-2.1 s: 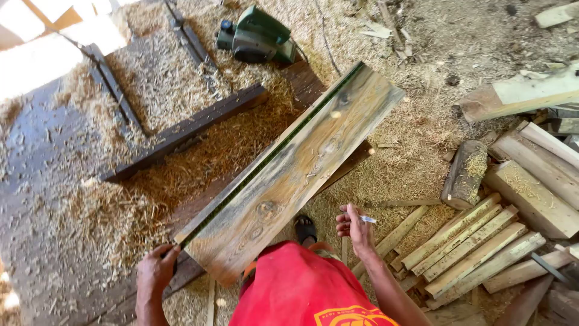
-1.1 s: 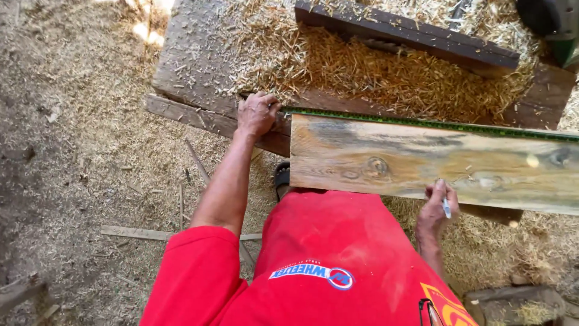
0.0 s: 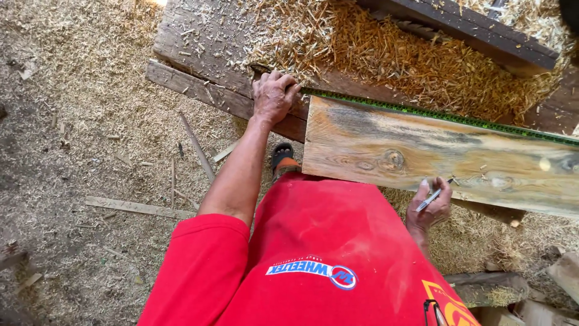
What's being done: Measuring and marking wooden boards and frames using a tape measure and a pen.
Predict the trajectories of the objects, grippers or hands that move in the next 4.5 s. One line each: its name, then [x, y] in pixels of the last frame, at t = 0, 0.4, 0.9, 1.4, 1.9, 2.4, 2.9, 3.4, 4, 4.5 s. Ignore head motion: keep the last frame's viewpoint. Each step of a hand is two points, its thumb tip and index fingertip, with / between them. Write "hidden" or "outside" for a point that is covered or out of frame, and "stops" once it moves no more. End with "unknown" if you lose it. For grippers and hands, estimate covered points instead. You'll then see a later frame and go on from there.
black tape measure with green blade: [289, 95] [288, 93] [288, 94] [271, 93] [211, 89] [208, 88] [209, 94] [198, 116] [209, 119] [207, 117]
white marker pen: [431, 198] [429, 198] [430, 198] [432, 198] [430, 195] [430, 192] [430, 194] [427, 194] [422, 190] [422, 191]
left hand: [300, 88]/[295, 85] [299, 89]/[296, 85] [300, 89]/[295, 85] [289, 84]/[289, 78] [225, 77]/[221, 75] [223, 78]/[219, 75] [223, 82]/[219, 77] [212, 104]/[208, 99] [225, 107]/[224, 101] [225, 107]/[222, 101]

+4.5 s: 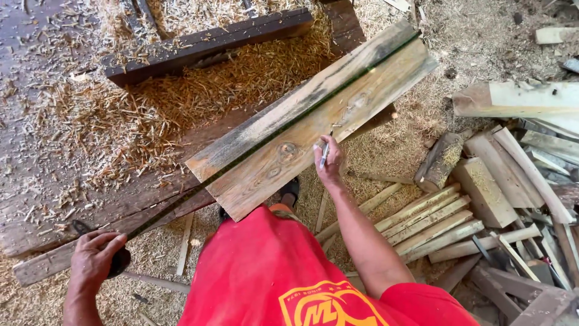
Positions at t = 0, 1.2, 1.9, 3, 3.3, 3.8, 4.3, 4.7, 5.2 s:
black tape measure with green blade: [117, 261] [106, 241] [169, 189] [178, 184] [179, 184] [179, 188] [180, 186] [179, 191] [180, 193]
white marker pen: [326, 152] [295, 126] [293, 120] [292, 121] [293, 122] [293, 123] [294, 124] [294, 126] [376, 114]
left hand: [124, 238]/[118, 235] [98, 224]/[94, 230] [173, 179]/[171, 175] [182, 174]/[182, 169] [183, 174]/[181, 168] [183, 173]/[181, 167] [183, 173]/[180, 168] stops
right hand: [318, 143]/[321, 136] [282, 129]/[281, 110] [281, 123]/[282, 107] [279, 124]/[281, 107] [280, 124]/[282, 109] [280, 125]/[283, 109] [280, 126]/[282, 109] [281, 126]/[283, 108] [370, 98]/[358, 105]

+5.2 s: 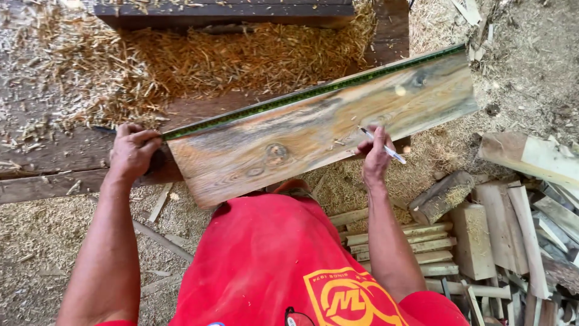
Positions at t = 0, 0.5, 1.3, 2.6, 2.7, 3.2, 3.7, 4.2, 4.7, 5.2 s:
white marker pen: [383, 146] [362, 117] [359, 111] stops
right hand: [383, 126]/[369, 128] [352, 103]/[351, 97] [343, 96]/[344, 94] [344, 96]/[344, 95] [344, 96]/[345, 95] [344, 96]/[345, 94] [345, 96]/[344, 96] stops

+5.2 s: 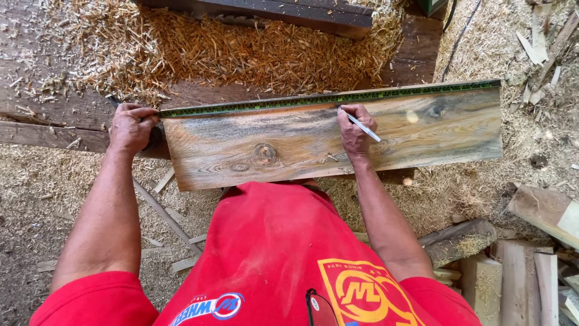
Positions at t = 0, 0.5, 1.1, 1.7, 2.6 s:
black tape measure with green blade: [152, 136] [151, 135] [151, 131] [152, 126] [156, 152]
white marker pen: [361, 125] [358, 126] [350, 123] [314, 144] [282, 233]
left hand: [158, 120]/[157, 113] [156, 120]/[156, 112] [158, 117]/[159, 109] [159, 113]/[160, 106] [172, 137]/[176, 137]
right hand: [344, 108]/[342, 108] [342, 108]/[341, 109] [343, 103]/[345, 102] [287, 141]/[286, 143] [279, 215]/[266, 216]

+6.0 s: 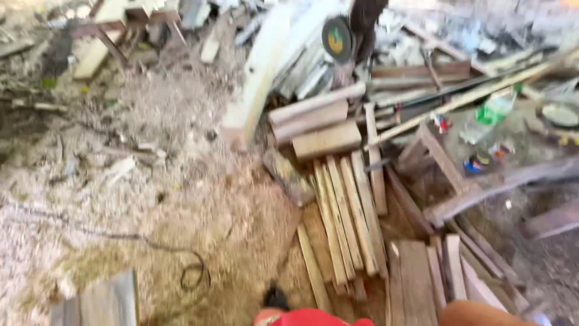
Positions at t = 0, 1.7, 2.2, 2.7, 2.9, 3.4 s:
white marker pen: hidden hidden hidden [264, 117] [235, 254] outside
try square with black handle: hidden hidden hidden [250, 115] [203, 270] outside

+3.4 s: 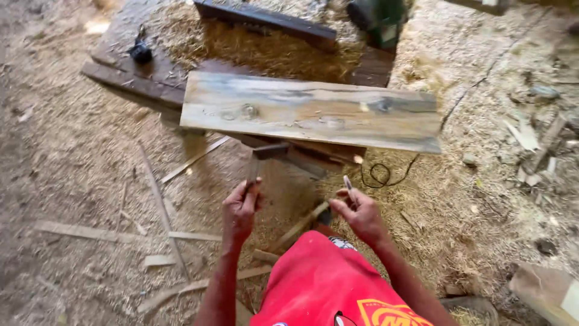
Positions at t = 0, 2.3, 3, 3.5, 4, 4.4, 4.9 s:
white marker pen: [350, 190] [298, 150] [310, 149] [314, 147] [327, 100] [323, 87] [319, 151]
try square with black handle: [255, 163] [284, 132] [293, 114] [297, 113] [296, 110] stops
left hand: [254, 187]/[260, 181] [238, 139]/[241, 123] [266, 145]/[292, 112] [272, 145]/[298, 112] [271, 144]/[299, 110] [271, 143]/[299, 110] [274, 148]/[300, 112]
right hand: [331, 204]/[335, 197] [273, 159]/[280, 148] [297, 141]/[298, 146] [301, 141]/[303, 146] [322, 90]/[320, 91] [313, 80]/[314, 80] [309, 145]/[310, 147]

